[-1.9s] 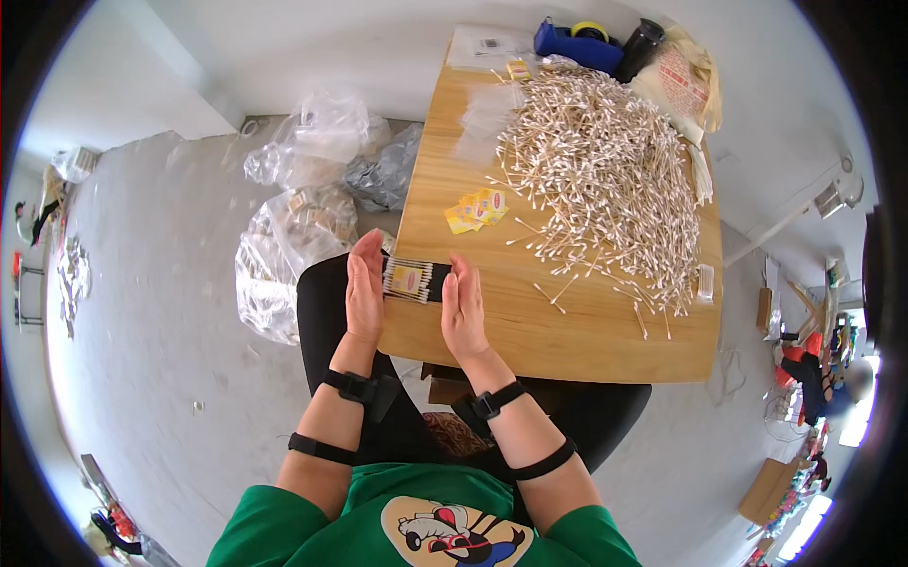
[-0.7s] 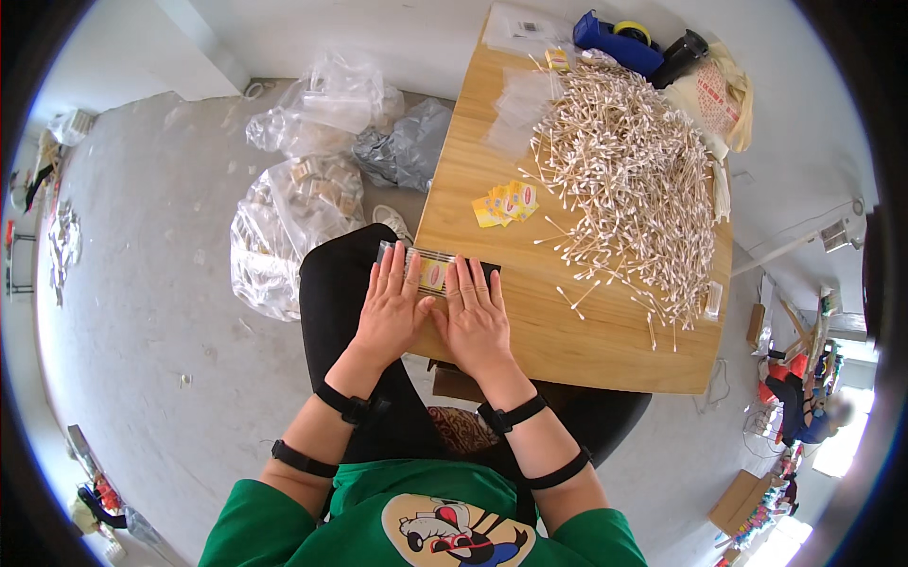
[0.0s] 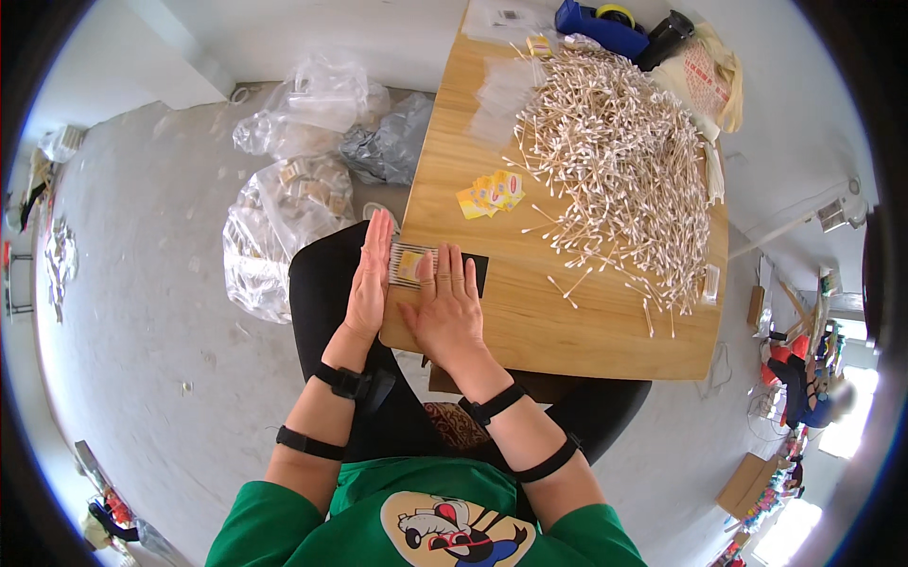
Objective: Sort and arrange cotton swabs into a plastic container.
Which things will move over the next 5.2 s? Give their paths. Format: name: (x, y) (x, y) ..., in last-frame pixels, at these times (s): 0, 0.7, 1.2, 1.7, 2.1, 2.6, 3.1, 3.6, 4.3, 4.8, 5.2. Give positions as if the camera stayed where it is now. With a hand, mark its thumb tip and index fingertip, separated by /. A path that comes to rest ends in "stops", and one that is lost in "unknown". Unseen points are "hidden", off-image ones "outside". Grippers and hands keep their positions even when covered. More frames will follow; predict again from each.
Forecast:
bunch of cotton swabs: hidden hidden (554, 286) (540, 290) (534, 300) (524, 298) stops
left hand: (362, 245)/(377, 210) (367, 243)/(378, 209) (526, 290)/(532, 276) (519, 305)/(521, 278) (515, 298)/(513, 294) (505, 298)/(504, 294) (508, 296)/(510, 283) (507, 296)/(508, 287) (504, 275)/(504, 270) (502, 275)/(502, 274) (496, 278)/(498, 271)
right hand: (404, 303)/(432, 253) (396, 296)/(424, 248) (579, 281)/(578, 271) (545, 299)/(549, 298) (640, 326)/(649, 323) (579, 296)/(581, 297) (558, 271)/(563, 264) (559, 289)/(563, 285) (540, 288)/(545, 272) (569, 276)/(572, 266) (565, 268)/(563, 268)

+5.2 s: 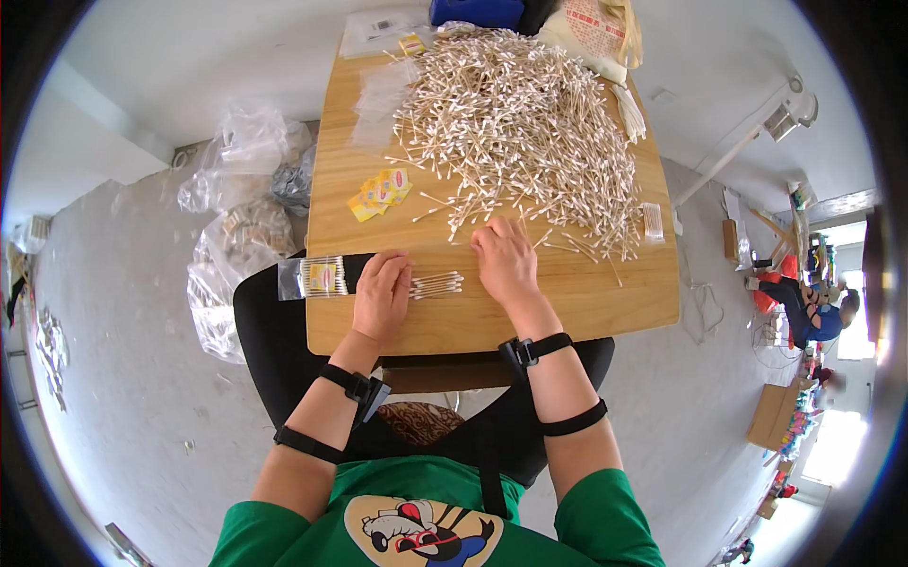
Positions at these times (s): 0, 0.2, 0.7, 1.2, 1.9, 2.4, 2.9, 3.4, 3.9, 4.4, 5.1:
bunch of cotton swabs: (436, 285) (431, 285) (438, 282) (440, 282) (433, 284) (419, 292) (424, 290) (424, 290) (418, 317) stops
left hand: (407, 271)/(408, 264) (404, 270)/(406, 259) (425, 285)/(422, 274) (421, 276)/(421, 265) (394, 256)/(407, 237) (380, 261)/(395, 240) (404, 273)/(399, 245) (412, 278)/(409, 254) (399, 272)/(395, 245) (411, 326)/(407, 284) (407, 303)/(404, 297)
right hand: (479, 246)/(476, 246) (454, 261)/(453, 261) (499, 264)/(490, 260) (475, 265)/(474, 264) (466, 251)/(450, 243) (447, 266)/(460, 248) (460, 268)/(460, 268) (533, 263)/(534, 254) (450, 262)/(452, 260) (467, 267)/(445, 257) (498, 266)/(497, 265)

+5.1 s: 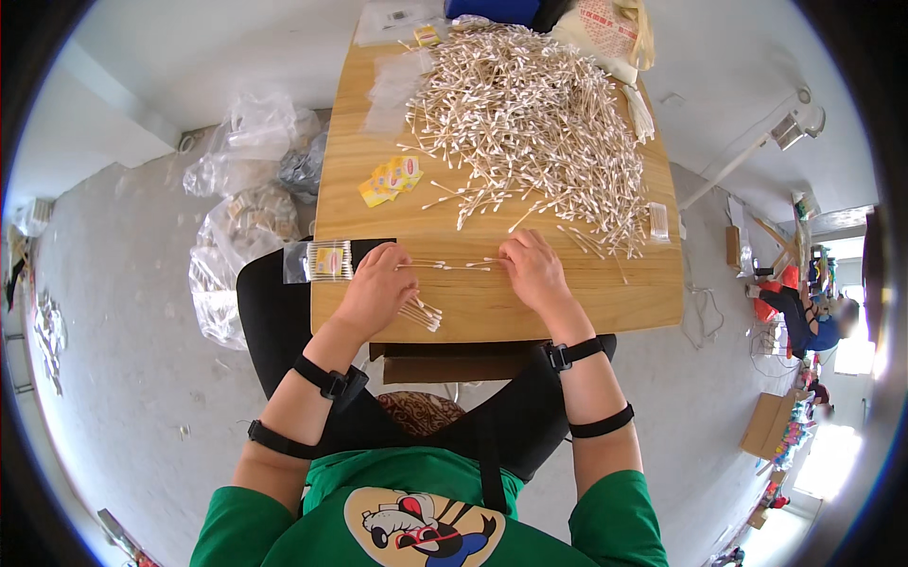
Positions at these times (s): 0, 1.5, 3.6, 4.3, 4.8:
left hand: (413, 290)/(410, 284) (414, 278)/(413, 272) (412, 292)/(406, 264) (420, 288)/(417, 278) (415, 258)/(413, 253)
right hand: (505, 258)/(504, 257) (502, 256)/(507, 256) (462, 253)/(464, 251) (484, 274)/(486, 274) (481, 273)/(485, 276)

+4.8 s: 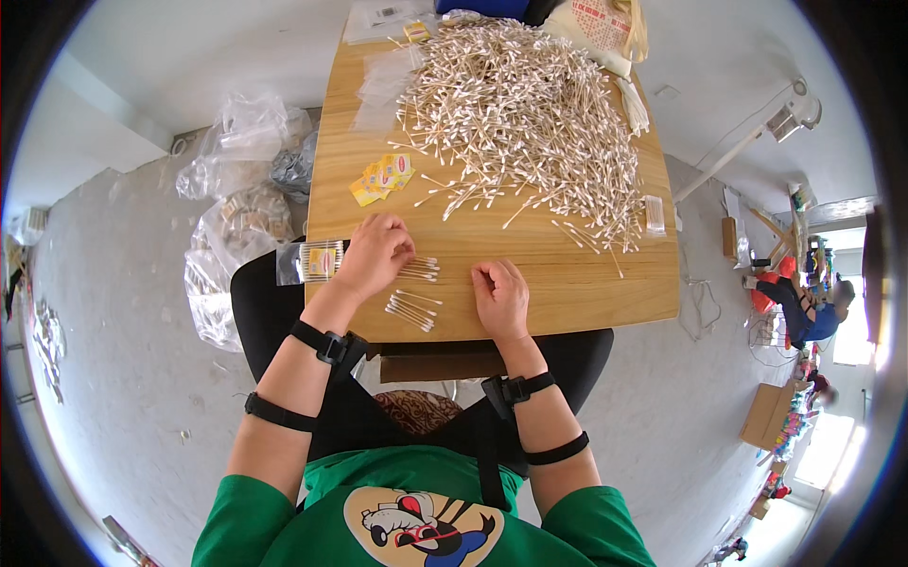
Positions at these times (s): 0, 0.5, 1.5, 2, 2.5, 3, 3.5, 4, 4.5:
bunch of cotton swabs: (414, 291) (417, 291) (421, 275) (420, 276) (422, 268) (429, 265) hidden hidden hidden
left hand: (409, 256)/(407, 251) (421, 311)/(425, 252) (398, 257)/(397, 226) (389, 254)/(394, 224) (419, 295)/(408, 234) (427, 284)/(422, 243) unknown
right hand: (476, 270)/(480, 273) (476, 271)/(479, 272) (449, 250)/(442, 233) (450, 247)/(438, 231) (496, 265)/(487, 250) (457, 296)/(452, 287) (457, 292)/(452, 280) (456, 288)/(453, 273) (455, 279)/(450, 267)

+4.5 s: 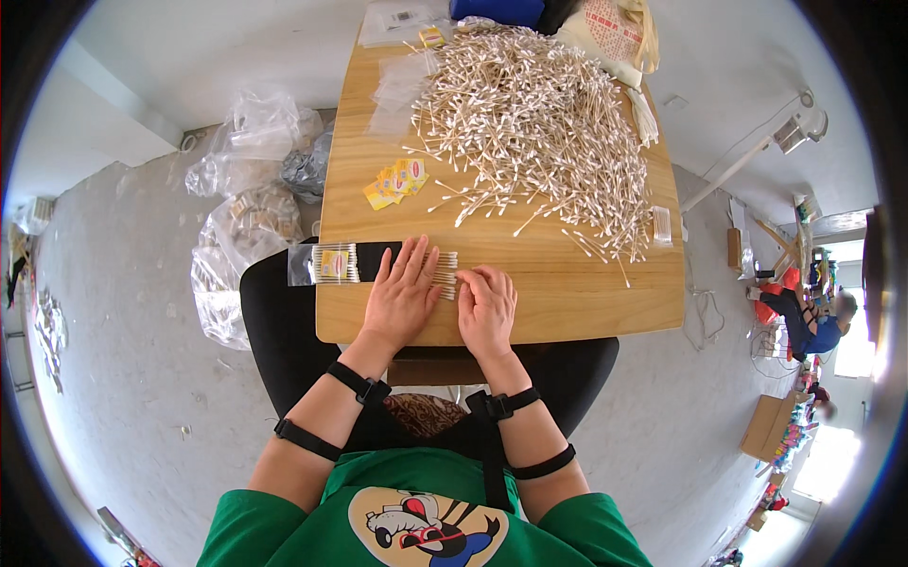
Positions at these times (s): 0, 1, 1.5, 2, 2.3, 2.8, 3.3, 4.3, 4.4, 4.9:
clear swab packet with yellow label: (324, 264) (324, 264) (324, 264) (324, 264) (315, 263) (340, 263) (349, 265) (344, 263) (337, 263) (333, 262)
bunch of cotton swabs: hidden (442, 265) (441, 267) (432, 268) (431, 268) (437, 261) (408, 263) (378, 263) (373, 263) (367, 262)
right hand: (465, 285)/(461, 272) (444, 291)/(451, 252) (443, 287)/(451, 247) (442, 285)/(455, 246) (442, 285)/(454, 245) (445, 281)/(461, 242) (420, 282)/(427, 240) (377, 282)/(384, 243) (382, 277)/(389, 239) (384, 249)/(388, 222)

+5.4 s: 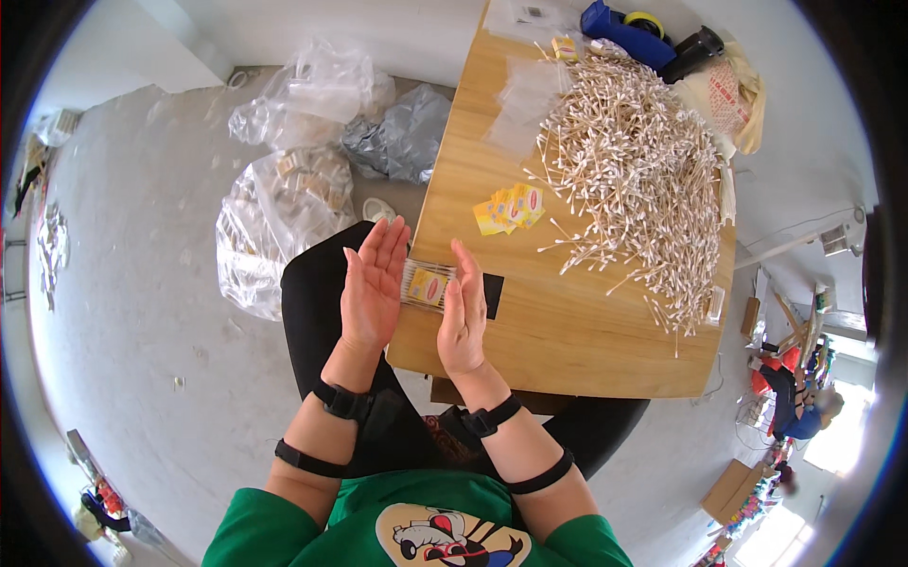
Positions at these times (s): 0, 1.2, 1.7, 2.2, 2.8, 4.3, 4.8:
clear swab packet with yellow label: (424, 285) (379, 272) (406, 276) stops
small bunch of cotton swabs: hidden (571, 250) (555, 286) (584, 292) (584, 302) (526, 326) (524, 326)
left hand: (343, 245)/(386, 219) (447, 284)/(447, 238) (531, 304)/(540, 282) (519, 303)/(521, 299) (536, 319)/(535, 310) (498, 292)/(504, 288) (513, 322)/(513, 317)
right hand: (456, 281)/(459, 245) (549, 277)/(559, 244) (560, 301)/(567, 292) (595, 297)/(599, 293) (593, 309)/(600, 302) (546, 334)/(551, 335) (556, 324)/(561, 322)

